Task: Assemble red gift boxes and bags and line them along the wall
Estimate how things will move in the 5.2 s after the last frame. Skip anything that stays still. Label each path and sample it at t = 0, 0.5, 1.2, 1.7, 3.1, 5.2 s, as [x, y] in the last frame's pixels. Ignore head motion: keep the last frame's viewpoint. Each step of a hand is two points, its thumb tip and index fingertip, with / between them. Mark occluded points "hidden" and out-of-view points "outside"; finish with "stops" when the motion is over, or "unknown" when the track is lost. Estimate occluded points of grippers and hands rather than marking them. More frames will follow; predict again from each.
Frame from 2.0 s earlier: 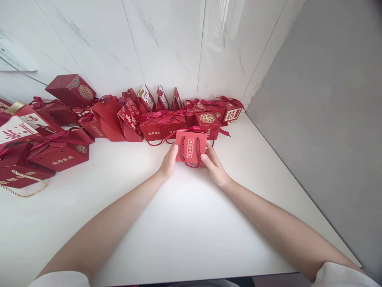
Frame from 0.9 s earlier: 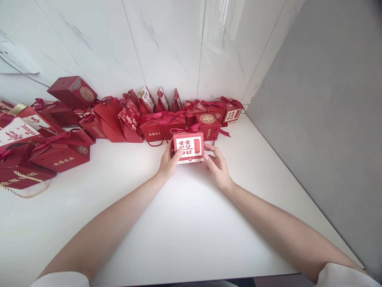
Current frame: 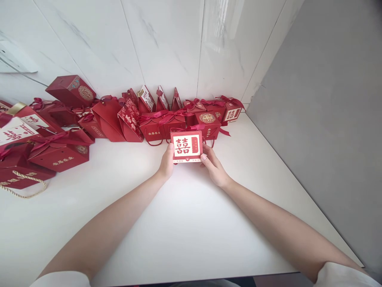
red gift box with white double-happiness panel: [187, 147] [183, 143] [190, 144] [195, 153] [167, 171] hidden
right hand: [202, 155]/[200, 143] [201, 160]/[202, 141] [201, 157]/[201, 148] [217, 148]/[215, 143] [216, 150]/[202, 150] [216, 159]/[206, 161]

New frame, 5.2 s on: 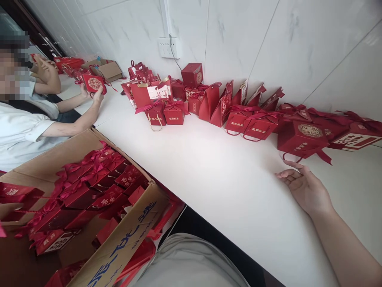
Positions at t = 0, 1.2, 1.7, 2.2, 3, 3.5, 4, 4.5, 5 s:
red gift box with round gold emblem and ribbon bow: [303, 140] [303, 140] [303, 140] [302, 132] [283, 154] [283, 154] [267, 167] [262, 169] [253, 168]
right hand: [303, 166]/[286, 163] [296, 166]/[282, 163] [289, 163]/[277, 161] [293, 128]/[320, 121] [297, 163]/[338, 147] [331, 172]/[317, 154] [293, 166]/[293, 154] [285, 166]/[284, 156] [278, 166]/[278, 158]

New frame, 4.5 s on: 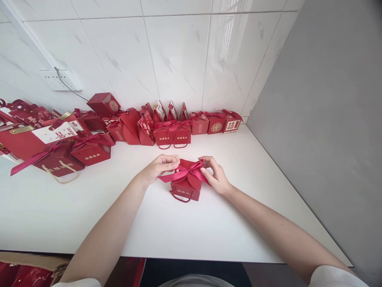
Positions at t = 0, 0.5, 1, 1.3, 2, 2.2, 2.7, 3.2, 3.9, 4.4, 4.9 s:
left hand: [180, 165]/[172, 173] [177, 165]/[171, 169] [178, 177]/[178, 175] [182, 177]/[180, 177] [183, 177]/[181, 178] [184, 176]/[182, 176] [184, 176]/[181, 176] [185, 175]/[181, 175] [182, 179]/[183, 179] [180, 181]/[182, 182] [187, 172]/[186, 174]
right hand: [202, 169]/[199, 161] [200, 170]/[197, 163] [163, 199]/[165, 190] [169, 189]/[168, 193] [175, 191]/[171, 183] [192, 152]/[193, 162] [188, 165]/[192, 176] [188, 164]/[189, 170] [188, 168]/[194, 177] [194, 173]/[201, 178] [195, 165]/[192, 175]

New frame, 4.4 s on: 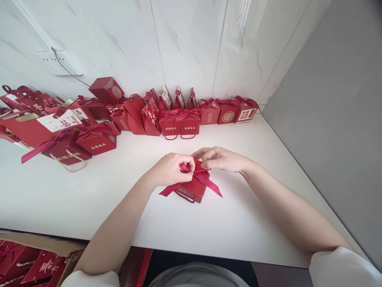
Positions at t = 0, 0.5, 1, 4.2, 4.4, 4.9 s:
red gift box with round gold emblem and ribbon bow: [193, 182] [195, 179] [195, 186] [202, 151] stops
left hand: [188, 176]/[191, 176] [197, 166]/[195, 168] [198, 180]/[195, 183] [194, 164]/[187, 134] [195, 165]/[187, 135] [195, 165]/[189, 136]
right hand: [203, 167]/[211, 173] [206, 159]/[202, 170] [205, 173]/[214, 174] unknown

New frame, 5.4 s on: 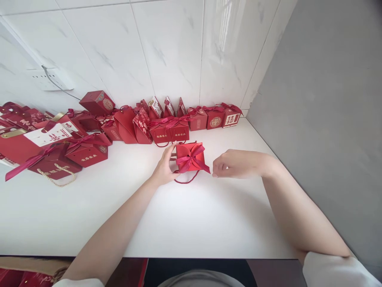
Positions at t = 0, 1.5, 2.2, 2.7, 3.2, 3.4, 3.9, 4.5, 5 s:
red gift box with round gold emblem and ribbon bow: [190, 158] [184, 155] [183, 156] [182, 154] [185, 154] [187, 154] [189, 153] [187, 152] [191, 146]
left hand: [185, 170]/[175, 142] [179, 167]/[168, 139] stops
right hand: [214, 177]/[214, 178] [204, 175]/[201, 181] [193, 168]/[188, 166] [198, 163]/[200, 169] [194, 170]/[192, 141] [194, 168]/[193, 141] [191, 166]/[197, 137] [190, 166]/[196, 137] [201, 145]/[193, 154]

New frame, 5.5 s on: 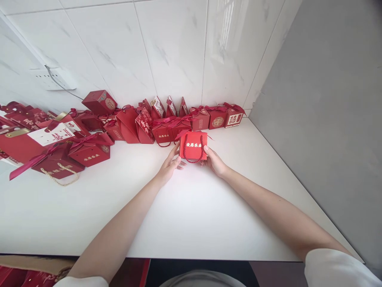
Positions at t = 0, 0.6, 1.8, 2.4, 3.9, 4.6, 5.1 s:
red gift box with round gold emblem and ribbon bow: [193, 147] [186, 149] [184, 149] [181, 147] [191, 156] [188, 158] [190, 162]
left hand: [180, 157]/[178, 143] [181, 157]/[176, 143] [177, 153]/[175, 144] [173, 150]/[173, 144] [184, 172]/[181, 147] [178, 177]/[178, 152] [171, 146]/[175, 139]
right hand: [204, 146]/[197, 150] [197, 154]/[196, 145] [194, 157]/[199, 140] [200, 152]/[202, 142] [208, 144]/[207, 143] [202, 151]/[201, 152] [204, 149]/[203, 150]

